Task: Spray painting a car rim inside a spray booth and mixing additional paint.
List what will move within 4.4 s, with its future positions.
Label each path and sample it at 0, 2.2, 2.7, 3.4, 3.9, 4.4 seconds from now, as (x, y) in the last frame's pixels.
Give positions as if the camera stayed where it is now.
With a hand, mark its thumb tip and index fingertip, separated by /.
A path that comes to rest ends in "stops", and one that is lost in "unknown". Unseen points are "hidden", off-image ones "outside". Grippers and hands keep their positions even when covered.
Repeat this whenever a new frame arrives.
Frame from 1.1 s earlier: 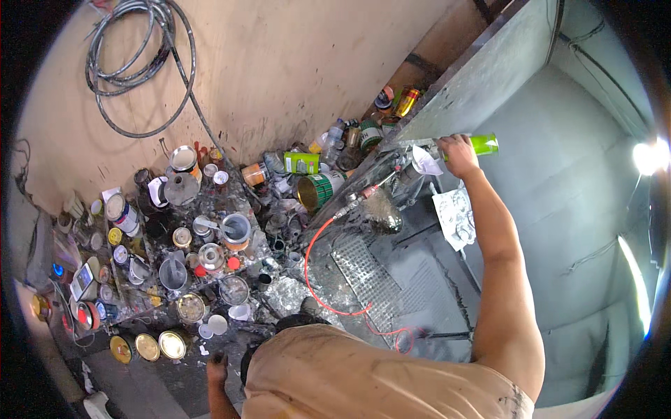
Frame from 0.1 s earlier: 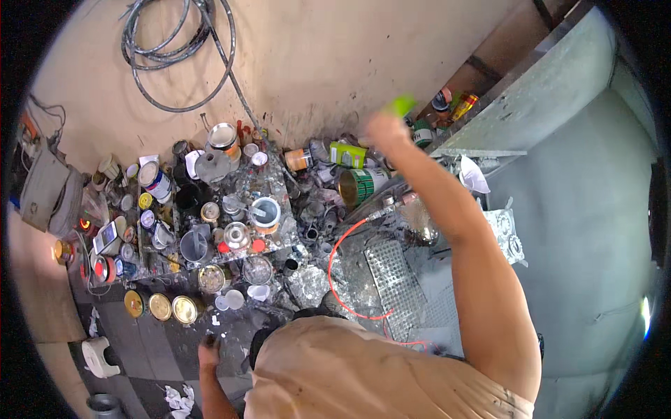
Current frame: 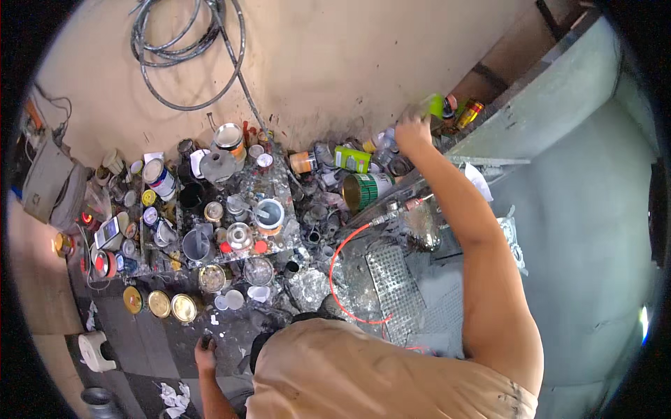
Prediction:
lime green can: (432, 106) (391, 143) (391, 143) (391, 143) (391, 143) hidden
white paper paint strainer: (478, 182) (489, 216) (356, 276) (236, 306) (173, 220) hidden
metal spray gun with cup: (421, 201) (444, 239) (286, 321) (228, 327) (288, 330) (488, 361)
left hand: (215, 340)/(215, 342) (266, 321)/(262, 308) (275, 309)/(277, 294) (242, 308)/(247, 297) (169, 238)/(162, 228) (258, 326)/(245, 314)
right hand: (397, 146)/(396, 134) (460, 243)/(461, 235) (326, 313)/(330, 294) (284, 334)/(283, 314) (316, 343)/(320, 321) (412, 356)/(417, 349)

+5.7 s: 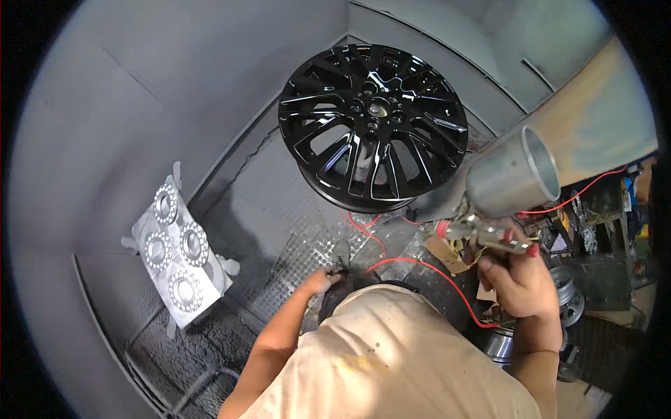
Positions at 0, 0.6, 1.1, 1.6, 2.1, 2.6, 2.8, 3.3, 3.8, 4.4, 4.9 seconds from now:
metal spray gun with cup: (493, 220) (454, 107) (429, 136) (461, 123) (449, 143) (437, 135) (421, 156) (435, 122) (425, 145) (423, 129) (422, 135)
left hand: (340, 277)/(334, 273) (313, 190)/(318, 191) (326, 201)/(329, 201) (347, 209)/(352, 208) (350, 213)/(354, 213) (336, 205)/(337, 201) (343, 207)/(342, 204) (354, 211)/(356, 211) (346, 208)/(346, 204) (359, 218)/(362, 215) (335, 204)/(335, 200)
right hand: (482, 264)/(476, 235) (452, 140)/(449, 127) (432, 171)/(427, 157) (464, 156)/(457, 139) (455, 179)/(451, 161) (444, 164)/(439, 146) (431, 187)/(424, 174) (441, 149)/(437, 135) (434, 176)/(428, 159) (429, 157)/(425, 140) (431, 164)/(429, 148)

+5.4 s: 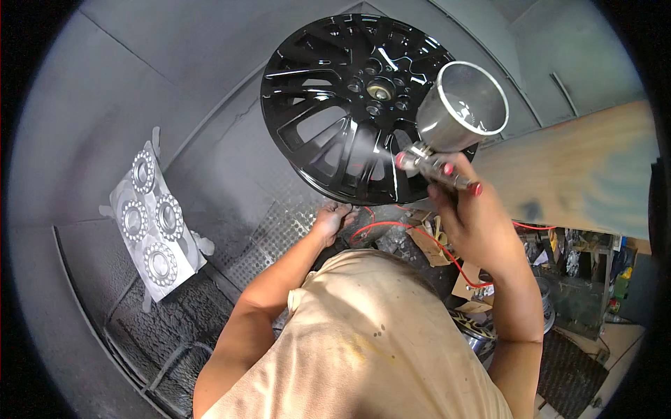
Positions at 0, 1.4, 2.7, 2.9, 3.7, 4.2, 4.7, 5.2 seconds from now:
metal spray gun with cup: (438, 157) (433, 170) (421, 177) (449, 152) (442, 151) (404, 203) (443, 148) (403, 178)
left hand: (346, 204)/(349, 202) (327, 195)/(330, 193) (355, 211)/(357, 212) (340, 207)/(341, 204) (350, 215)/(351, 212) (325, 204)/(324, 200) (352, 210)/(352, 208) (327, 205)/(330, 198)
right hand: (438, 195)/(440, 172) (436, 207)/(437, 186) (421, 213)/(428, 192) (442, 187)/(447, 167) (436, 189)/(438, 165) (404, 236)/(412, 215) (437, 182)/(442, 160) (402, 213)/(405, 197)

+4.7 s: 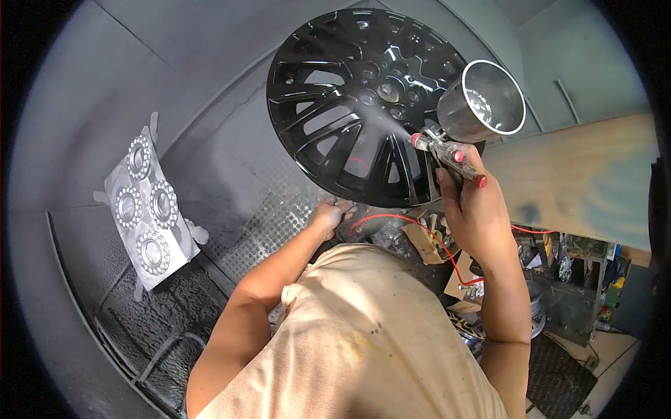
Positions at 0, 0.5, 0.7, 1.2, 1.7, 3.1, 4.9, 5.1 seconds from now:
metal spray gun with cup: (451, 145) (410, 173) (441, 137) (388, 156) (514, 101) (512, 117) (509, 222) (510, 226)
glossy black car rim: (380, 102) (381, 101) (383, 102) (379, 101) (381, 100) (373, 100) (347, 92) (360, 93)
left hand: (350, 204)/(351, 202) (325, 198)/(328, 191) (307, 179)/(309, 173) (314, 177)/(317, 177) (291, 162)/(299, 162) (285, 143)/(292, 145) (305, 179)/(313, 184) (354, 212)/(358, 217)
right hand: (443, 179)/(449, 157) (407, 208)/(410, 192) (434, 169)/(439, 146) (391, 193)/(389, 178) (504, 123)/(509, 111) (499, 139)/(501, 127) (501, 239)/(505, 228) (498, 238)/(502, 227)

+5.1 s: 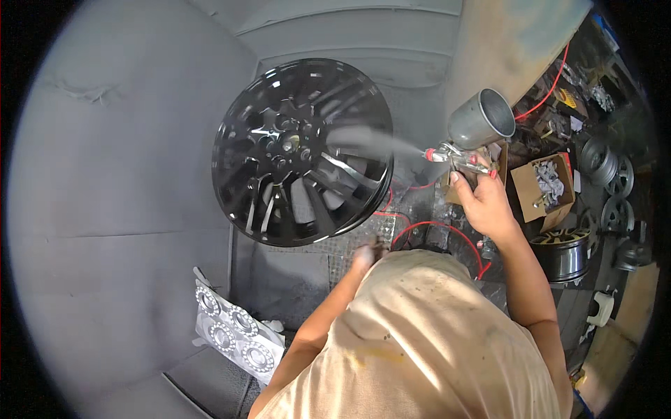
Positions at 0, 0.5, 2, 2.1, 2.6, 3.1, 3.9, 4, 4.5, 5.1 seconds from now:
metal spray gun with cup: (461, 152) (462, 153) (451, 163) (458, 165) (456, 169) (435, 174) (305, 204) (283, 201) (221, 126) (329, 26)
glossy black car rim: (300, 150) (304, 150) (299, 156) (304, 152) (299, 152) (295, 152) (314, 142) (315, 143) (319, 142) (313, 148)
left hand: (373, 234)/(381, 234) (296, 235)/(302, 231) (332, 235)/(340, 231) (395, 255)/(398, 246) (396, 273)/(401, 259) (410, 270)/(405, 267) (350, 236)/(350, 232) (348, 236)/(347, 231) (345, 236)/(346, 225) (358, 225)/(372, 224)
right hand: (458, 175)/(455, 160) (458, 175)/(457, 164) (451, 185)/(449, 172) (456, 186)/(454, 174) (457, 191)/(454, 177) (442, 196)/(435, 183) (324, 224)/(315, 209) (299, 219)/(291, 205) (234, 144)/(230, 129) (339, 45)/(346, 34)

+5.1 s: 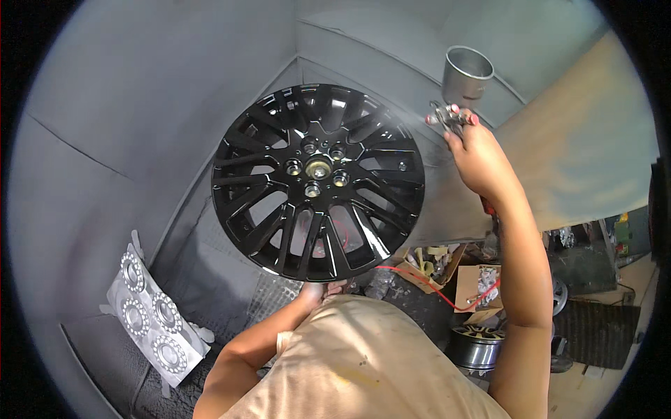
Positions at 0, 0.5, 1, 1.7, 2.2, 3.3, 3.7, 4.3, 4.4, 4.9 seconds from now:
metal spray gun with cup: (453, 109) (455, 118) (446, 104) (431, 94) (409, 81) (292, 221) (279, 201) (271, 192) (272, 190) (317, 126)
left hand: (328, 269)/(340, 273) (258, 243)/(267, 249) (252, 239)/(262, 234) (268, 258)/(272, 255) (272, 255)/(274, 253) (304, 269)/(306, 268) (328, 273)/(332, 273) (331, 270)/(333, 277) (330, 270)/(333, 275) (336, 267)/(343, 272)
right hand: (451, 133)/(457, 125) (451, 138)/(456, 129) (442, 124)/(445, 115) (428, 115)/(432, 110) (406, 107)/(400, 101) (309, 249)/(305, 228) (294, 224)/(298, 206) (283, 217)/(288, 199) (284, 212)/(288, 196) (322, 152)/(329, 137)

